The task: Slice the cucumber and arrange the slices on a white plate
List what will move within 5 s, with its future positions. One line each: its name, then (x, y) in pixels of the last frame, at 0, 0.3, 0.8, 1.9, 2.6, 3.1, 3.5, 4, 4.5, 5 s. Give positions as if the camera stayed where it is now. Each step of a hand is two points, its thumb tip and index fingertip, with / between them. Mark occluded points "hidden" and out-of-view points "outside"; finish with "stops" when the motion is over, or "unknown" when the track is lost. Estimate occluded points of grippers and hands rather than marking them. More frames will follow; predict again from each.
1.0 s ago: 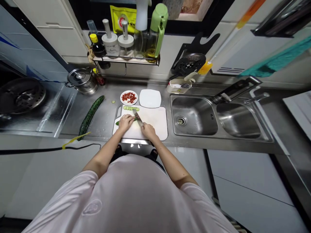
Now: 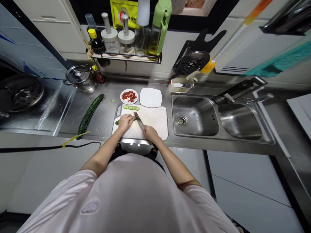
right hand: (145, 130)/(144, 129) (143, 127)/(142, 126) (144, 129)/(143, 129) (141, 125)/(140, 124) (142, 127)/(141, 127) (144, 131)/(143, 130) (141, 126)/(140, 125) unknown

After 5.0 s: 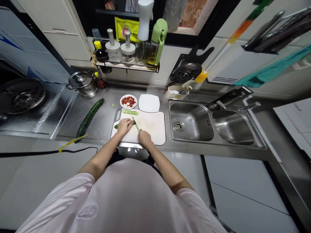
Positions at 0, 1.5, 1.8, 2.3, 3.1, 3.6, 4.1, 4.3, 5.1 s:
kitchen knife: (137, 126) (136, 124) (137, 127) (141, 127) (145, 130) (146, 129) (147, 129) (148, 128) (150, 125)
cucumber slice: hidden hidden hidden hidden (139, 123) (136, 115) stops
left hand: (133, 123)/(134, 122) (133, 123)/(134, 122) (132, 123)/(134, 122) (133, 123)/(134, 121) (139, 124)/(139, 122) (135, 115)/(136, 114) (136, 113)/(138, 112) (136, 113)/(137, 111) (127, 128)/(128, 122)
right hand: (141, 134)/(140, 133) (140, 130)/(139, 129) (142, 135)/(141, 134) (147, 134)/(147, 134) (151, 136)/(151, 128) (153, 137)/(154, 132) (154, 137)/(155, 132) (154, 135)/(154, 132) (155, 133)/(154, 133)

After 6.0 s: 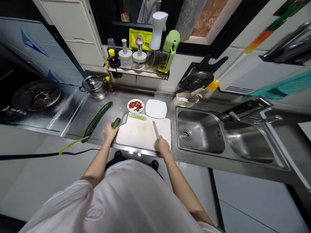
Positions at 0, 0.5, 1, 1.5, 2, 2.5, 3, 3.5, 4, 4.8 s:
kitchen knife: (156, 131) (156, 130) (156, 130) (156, 130) (156, 130) (156, 131) (156, 130) (146, 130) (140, 130) (139, 129)
cucumber slice: (144, 118) (144, 118) (144, 118) (144, 118) (145, 118) (143, 119) (133, 124) stops
left hand: (118, 127)/(114, 123) (118, 126)/(113, 122) (124, 126)/(123, 123) (144, 122)/(145, 119) (144, 120)/(145, 118) (144, 120)/(144, 120) (131, 124)/(133, 122) (130, 123)/(129, 120) stops
right hand: (159, 140)/(159, 140) (159, 140)/(159, 140) (159, 140)/(159, 140) (159, 140)/(159, 140) (159, 140)/(159, 140) (159, 141)/(159, 140) (159, 139)/(159, 139) (151, 138)/(152, 138) (145, 136)/(145, 136) (146, 137)/(144, 135)

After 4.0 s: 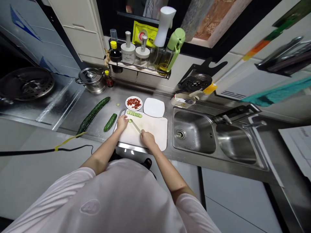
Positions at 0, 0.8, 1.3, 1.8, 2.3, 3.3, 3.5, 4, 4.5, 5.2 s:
kitchen knife: (137, 127) (136, 127) (136, 126) (136, 126) (136, 126) (136, 126) (136, 125) (139, 130) (151, 130) (151, 129)
right hand: (142, 134)/(142, 134) (143, 135)/(141, 133) (142, 134)/(140, 132) (142, 133)/(140, 132) (142, 133)/(140, 132) (142, 133)/(140, 132) (142, 133)/(140, 132) (146, 138)/(144, 137) (153, 138)/(153, 138) (153, 138)/(153, 138)

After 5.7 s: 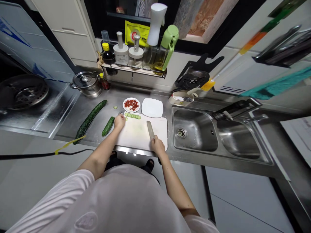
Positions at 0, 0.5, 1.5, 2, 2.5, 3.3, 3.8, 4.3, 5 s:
kitchen knife: (151, 131) (150, 131) (150, 131) (150, 131) (149, 130) (142, 133) (139, 134) stops
cucumber slice: (139, 118) (139, 118) (138, 121) (134, 125) stops
left hand: (123, 118)/(124, 118) (137, 118)/(138, 114) (137, 121)/(138, 119) (132, 126)/(133, 124) (132, 126)/(133, 124) stops
right hand: (153, 140)/(153, 139) (153, 140)/(153, 139) (153, 140)/(153, 139) (153, 140)/(152, 139) (153, 140)/(152, 139) (148, 142)/(148, 141) (145, 142)/(145, 141) (146, 142)/(145, 141) (146, 140)/(143, 138)

